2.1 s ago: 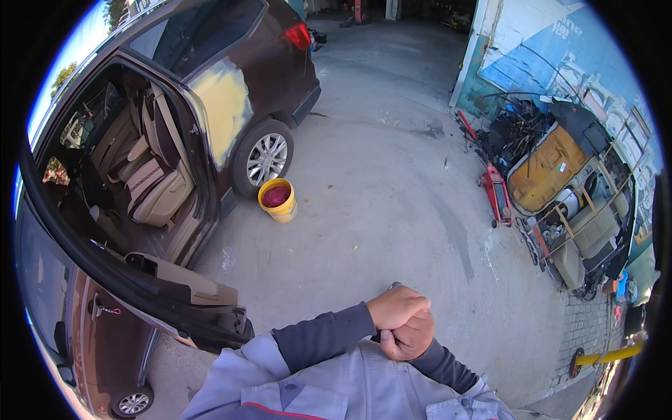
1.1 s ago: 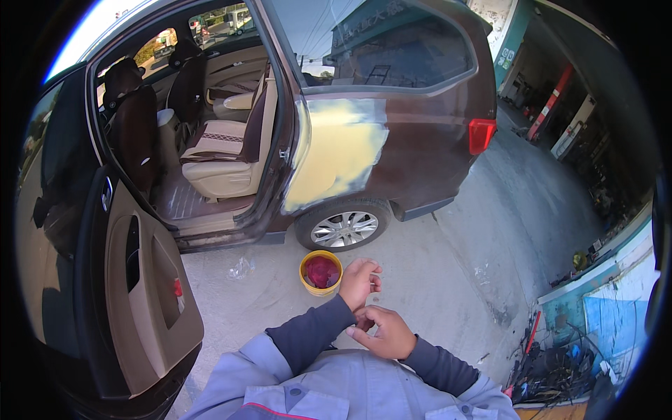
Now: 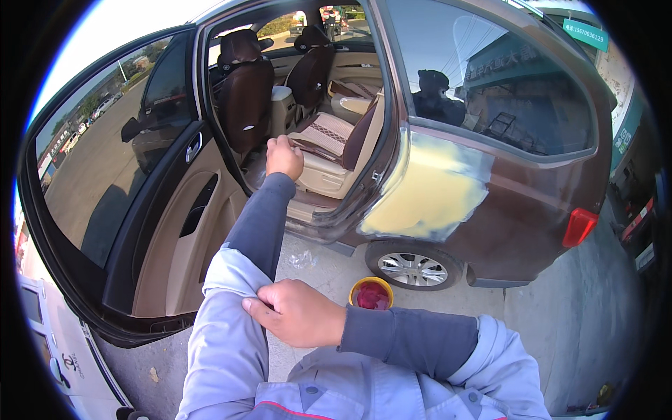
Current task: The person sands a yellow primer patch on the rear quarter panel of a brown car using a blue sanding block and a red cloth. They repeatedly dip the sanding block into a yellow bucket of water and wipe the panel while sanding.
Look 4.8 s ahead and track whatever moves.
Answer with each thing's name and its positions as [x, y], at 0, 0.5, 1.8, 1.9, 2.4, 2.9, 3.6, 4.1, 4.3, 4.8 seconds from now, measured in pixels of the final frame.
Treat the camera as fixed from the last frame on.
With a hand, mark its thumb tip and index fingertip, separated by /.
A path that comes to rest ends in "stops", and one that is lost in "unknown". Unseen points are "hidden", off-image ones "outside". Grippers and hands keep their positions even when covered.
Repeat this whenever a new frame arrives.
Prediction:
left hand: [295, 148]/[290, 143] [280, 153]/[290, 150] outside/[439, 410] outside/[435, 414] [470, 357]/[456, 349] [456, 328]/[441, 328] [463, 359]/[432, 363] [449, 322]/[433, 336] [404, 290]/[401, 299] [351, 305]/[352, 307]
right hand: [242, 303]/[273, 320] [258, 350]/[284, 355] [503, 276]/[522, 272] [510, 270]/[515, 281] [445, 264]/[451, 266] [411, 268]/[415, 258] [452, 258]/[463, 251] [444, 279]/[442, 284] [406, 289]/[408, 293] [371, 299]/[376, 296]

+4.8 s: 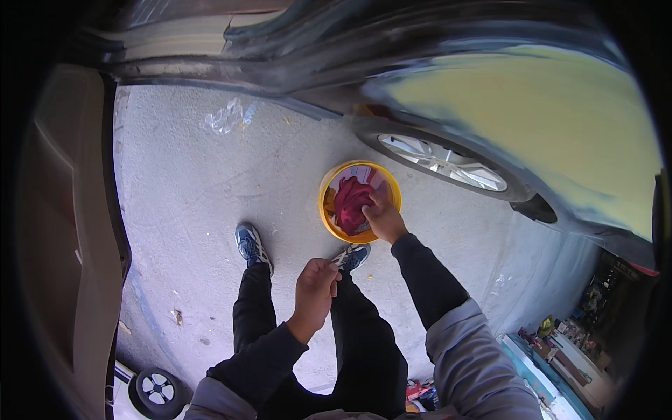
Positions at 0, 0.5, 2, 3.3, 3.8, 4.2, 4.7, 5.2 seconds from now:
red cloth: [352, 204] [358, 202] [360, 226] stops
dark gray sandpaper sheets: hidden hidden [370, 186] [371, 197] [360, 189] [358, 187] [355, 194] [358, 201]
left hand: [332, 266]/[333, 269] [327, 259]/[330, 262] [322, 248]/[325, 252] [349, 211]/[352, 199] [354, 191]/[358, 180] [344, 186]/[354, 177] [331, 197]/[329, 196] [338, 195]/[338, 193]
right hand: [362, 208]/[369, 195] [367, 213]/[366, 207] [360, 199]/[366, 193] [369, 206]/[374, 199] [354, 175]/[363, 168] [343, 213]/[340, 199] [356, 181]/[360, 177] [352, 196]/[348, 193]

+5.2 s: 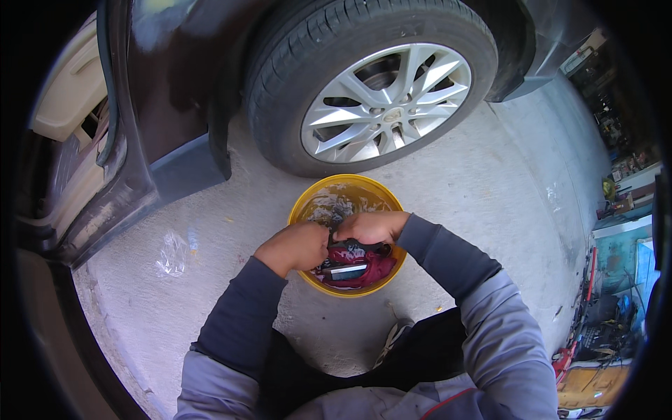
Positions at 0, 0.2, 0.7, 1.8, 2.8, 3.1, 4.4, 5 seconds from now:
dark gray sandpaper sheets: [348, 239] [355, 232] [368, 234] [350, 223] stops
left hand: [321, 250]/[320, 249] [326, 244]/[325, 236] [349, 248]/[354, 231] [454, 271]/[441, 266] [464, 224]/[453, 250] [460, 216]/[459, 244] [487, 255]/[469, 257] [459, 267]/[455, 256]
right hand: [337, 239]/[334, 241] [352, 204]/[348, 210] [344, 202]/[340, 217] [431, 136]/[435, 134] [493, 116]/[468, 111] [495, 113]/[478, 109] [415, 166]/[416, 162] [442, 130]/[433, 129]

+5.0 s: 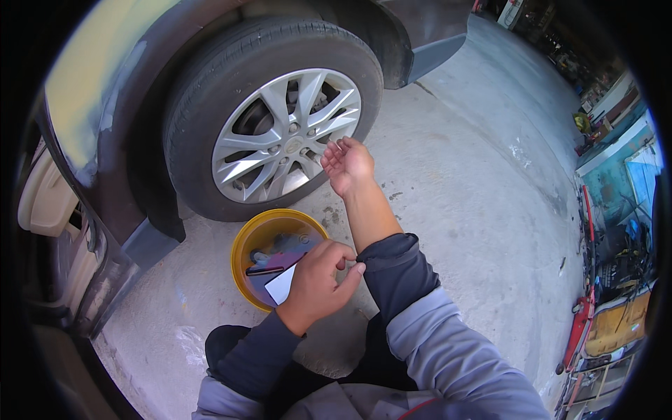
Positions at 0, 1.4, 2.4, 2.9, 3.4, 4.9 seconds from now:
dark gray sandpaper sheets: [280, 250] [282, 242] [276, 243] [262, 253] [259, 253] [250, 250]
left hand: [367, 267]/[358, 258] [246, 243]/[250, 244] [278, 255]/[274, 251] [294, 285]/[293, 276] [290, 283]/[292, 276] [282, 283]/[283, 274]
right hand: [344, 139]/[336, 142] [286, 237]/[293, 238] [307, 244]/[312, 243] [307, 258]/[308, 262] [302, 262]/[302, 267] [293, 255]/[295, 259]

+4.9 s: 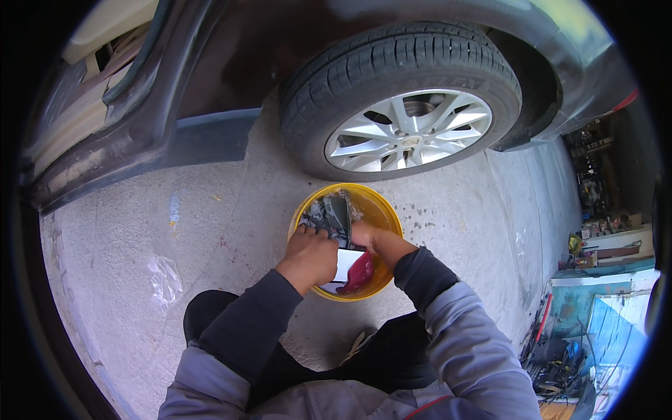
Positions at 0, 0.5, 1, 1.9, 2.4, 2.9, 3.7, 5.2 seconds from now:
black and white sanding block: [345, 264] [345, 264] [345, 264] [345, 264] [345, 264] [345, 264] [345, 264] [401, 210]
blue perforated sanding disc: hidden [369, 221] [389, 199] [352, 200] [335, 170] [304, 153] [368, 184] [329, 198]
dark gray sandpaper sheets: [331, 216] [339, 224] [367, 233] [384, 255] stops
left hand: [327, 260]/[326, 250] [326, 260]/[328, 253] [332, 228]/[325, 223] [334, 192]/[337, 198] [316, 175]/[316, 176] [286, 163]/[291, 160] [350, 175]/[345, 174] [317, 173]/[326, 170]
right hand: [334, 233]/[330, 237] [361, 223]/[363, 214] [389, 200]/[389, 196] [405, 203]/[415, 188] [311, 294]/[323, 282] [282, 349]/[293, 339] [376, 221]/[376, 215] [420, 202]/[395, 185]

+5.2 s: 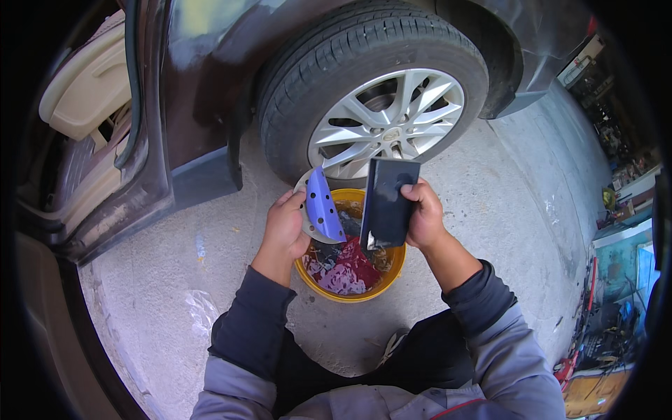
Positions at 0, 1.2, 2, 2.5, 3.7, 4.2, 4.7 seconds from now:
black and white sanding block: [390, 203] [376, 206] [359, 218] [350, 186] stops
blue perforated sanding disc: [320, 207] [361, 197] [349, 197] stops
left hand: [303, 187]/[313, 183] [375, 233]/[368, 189] [325, 186]/[336, 188] [325, 185]/[335, 185] [324, 186]/[331, 181] [324, 185]/[331, 180] unknown
right hand: [400, 190]/[374, 180] [386, 167]/[373, 169] [364, 182]/[367, 179] [375, 174]/[372, 178] stops

